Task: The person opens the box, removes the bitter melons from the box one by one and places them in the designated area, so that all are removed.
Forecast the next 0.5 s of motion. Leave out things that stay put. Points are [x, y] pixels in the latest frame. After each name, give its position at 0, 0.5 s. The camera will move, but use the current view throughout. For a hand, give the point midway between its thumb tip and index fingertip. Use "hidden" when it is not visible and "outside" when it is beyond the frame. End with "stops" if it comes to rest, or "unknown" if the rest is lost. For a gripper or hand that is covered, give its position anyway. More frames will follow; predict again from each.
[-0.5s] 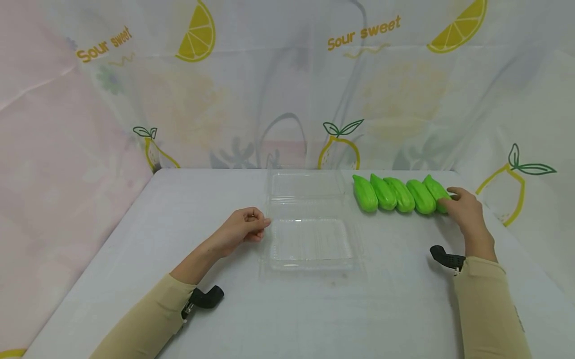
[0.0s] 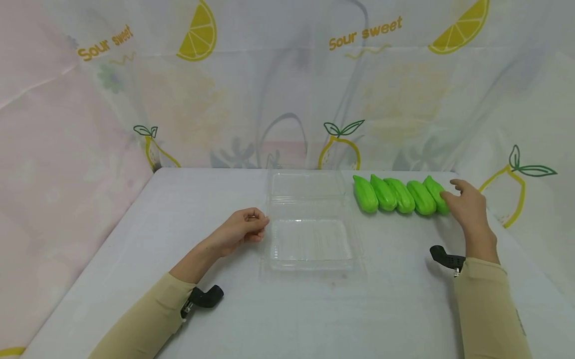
right hand: [447, 185] [425, 178]

